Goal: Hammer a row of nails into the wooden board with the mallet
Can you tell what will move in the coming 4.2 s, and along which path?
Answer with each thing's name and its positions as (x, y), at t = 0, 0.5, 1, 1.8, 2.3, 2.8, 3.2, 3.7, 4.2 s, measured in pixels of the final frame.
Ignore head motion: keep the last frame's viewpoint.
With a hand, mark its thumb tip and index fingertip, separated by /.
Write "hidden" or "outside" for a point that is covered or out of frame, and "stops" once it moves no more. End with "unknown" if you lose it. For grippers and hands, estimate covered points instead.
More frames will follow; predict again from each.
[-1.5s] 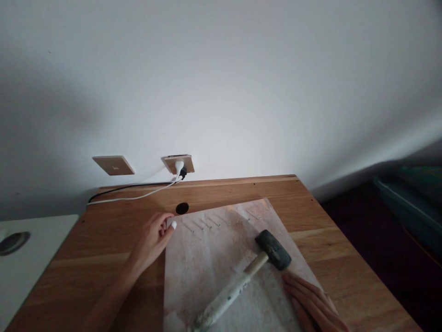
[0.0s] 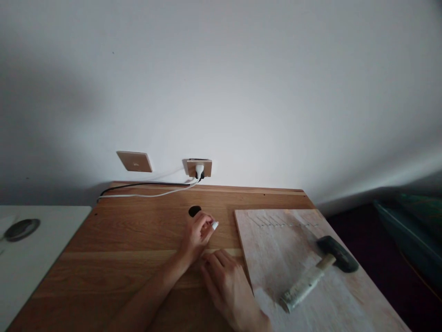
left hand: (215, 223)/(214, 227) (217, 238)/(220, 238) (215, 236)/(220, 237) stops
right hand: (207, 267)/(203, 272) (227, 247)/(230, 238) (227, 247)/(228, 237) (226, 247)/(227, 237) stops

